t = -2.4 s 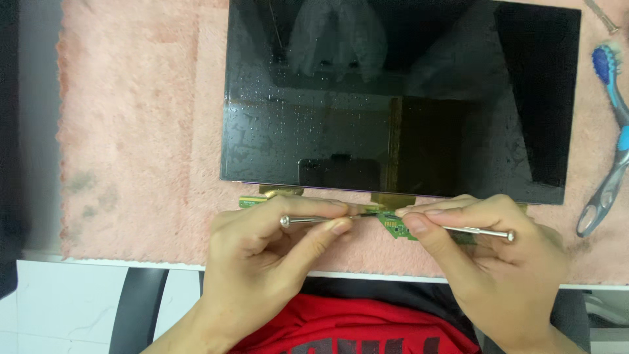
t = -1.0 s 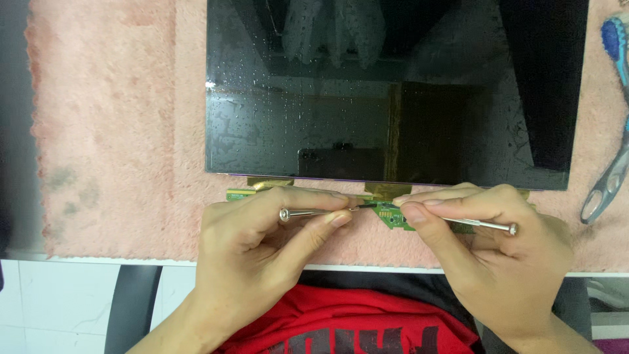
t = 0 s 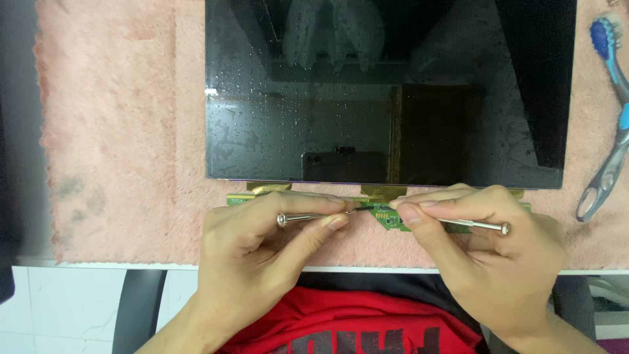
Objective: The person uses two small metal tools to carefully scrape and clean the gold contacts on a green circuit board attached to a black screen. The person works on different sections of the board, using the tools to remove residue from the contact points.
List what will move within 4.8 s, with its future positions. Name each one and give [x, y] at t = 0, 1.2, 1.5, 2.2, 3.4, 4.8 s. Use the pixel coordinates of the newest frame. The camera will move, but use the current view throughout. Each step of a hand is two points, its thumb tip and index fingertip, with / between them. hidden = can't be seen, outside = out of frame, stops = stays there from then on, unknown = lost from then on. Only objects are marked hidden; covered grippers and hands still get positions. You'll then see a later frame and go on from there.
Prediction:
silver precision screwdriver with black blade: [327, 213] [371, 262] [370, 263] [376, 264] [378, 265] [339, 219]
silver precision screwdriver: [443, 219] [398, 166] [396, 167] [396, 169] [397, 168] [455, 212]
left hand: [337, 222]/[339, 207] [371, 274]/[389, 263] [371, 274]/[388, 261] [373, 269]/[390, 260] [372, 278]/[392, 264] [348, 226]/[352, 210]
right hand: [403, 211]/[425, 206] [382, 183]/[387, 184] [381, 183]/[386, 184] [375, 185]/[386, 185] [377, 184]/[383, 184] [413, 208]/[456, 209]

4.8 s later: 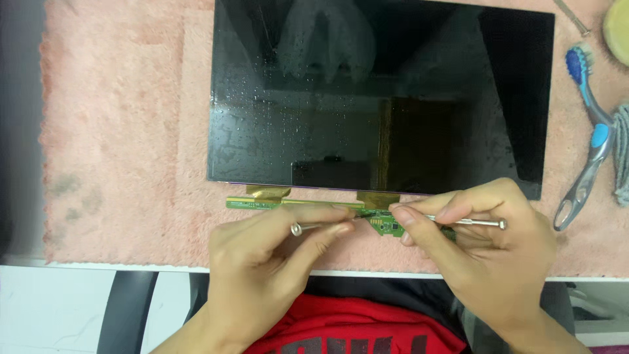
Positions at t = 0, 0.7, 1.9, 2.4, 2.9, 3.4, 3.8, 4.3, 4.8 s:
silver precision screwdriver with black blade: [334, 222] [332, 217] [330, 218] [336, 226] [364, 267] stops
left hand: [343, 229]/[347, 214] [343, 226]/[340, 212] [339, 224]/[336, 211] [343, 231]/[339, 222] [367, 282]/[363, 280] [374, 275]/[358, 292] [373, 272]/[353, 296] [374, 270]/[359, 289] [372, 271]/[360, 290]
right hand: [403, 214]/[443, 216] [393, 215]/[430, 222] [393, 215]/[425, 221] [397, 212]/[430, 218] [395, 213]/[427, 218] [394, 214]/[426, 222] [394, 215]/[425, 220] [394, 219]/[426, 222] [397, 215]/[431, 216]

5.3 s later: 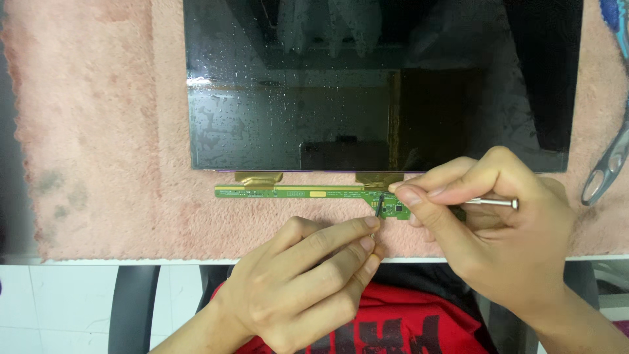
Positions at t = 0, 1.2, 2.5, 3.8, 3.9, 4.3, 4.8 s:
silver precision screwdriver with black blade: [367, 256] [362, 269] [326, 214] stops
left hand: [372, 262]/[362, 275] [342, 293]/[371, 279] [337, 217]/[340, 210] stops
right hand: [402, 196]/[441, 203] [404, 197]/[442, 200] [395, 204]/[433, 215] [400, 202]/[434, 201] [400, 202]/[434, 204] [398, 205]/[431, 206] [405, 200]/[444, 207]

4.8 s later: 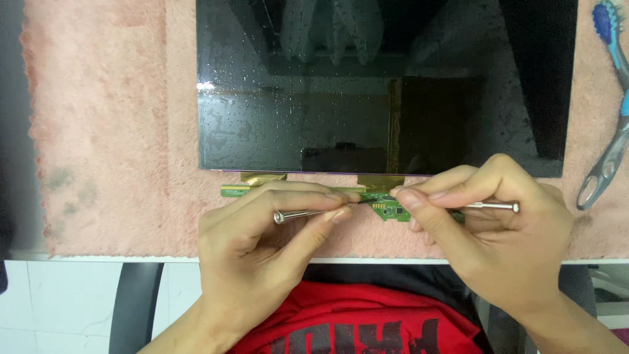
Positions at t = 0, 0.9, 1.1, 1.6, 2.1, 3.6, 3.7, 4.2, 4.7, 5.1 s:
silver precision screwdriver: [449, 204] [442, 210] [452, 207] [445, 209] [444, 207] [451, 205] [462, 200] [446, 206] [447, 208] [455, 202]
right hand: [404, 201]/[441, 207] [395, 205]/[432, 215] [403, 203]/[442, 207] [399, 205]/[434, 211] [398, 206]/[437, 214] [406, 205]/[433, 204] [415, 199]/[453, 204] [402, 206]/[436, 211] [401, 207]/[439, 215] [405, 197]/[442, 205]

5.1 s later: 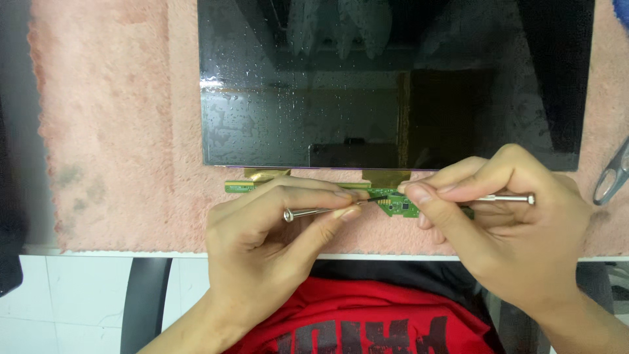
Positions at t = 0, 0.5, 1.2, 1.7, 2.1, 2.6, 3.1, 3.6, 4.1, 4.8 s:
silver precision screwdriver with black blade: [337, 206] [338, 206] [319, 263] [358, 270] [360, 263] stops
silver precision screwdriver: [463, 197] [457, 200] [476, 184] [450, 190] [447, 194] [448, 196] stops
left hand: [349, 212]/[346, 201] [349, 212]/[350, 203] [302, 273]/[335, 253] [342, 289]/[374, 270] [349, 278]/[373, 264] [345, 284]/[376, 263] [347, 281]/[376, 262] [350, 279]/[375, 262] [347, 279]/[374, 263] [349, 283]/[376, 262]
right hand: [411, 192]/[449, 201] [411, 201]/[449, 207] [427, 183]/[466, 178] [404, 191]/[439, 192] [405, 197]/[440, 197] [404, 197]/[443, 201] [403, 195]/[441, 198] [404, 197]/[442, 201] [406, 195]/[446, 199] [401, 197]/[443, 199]

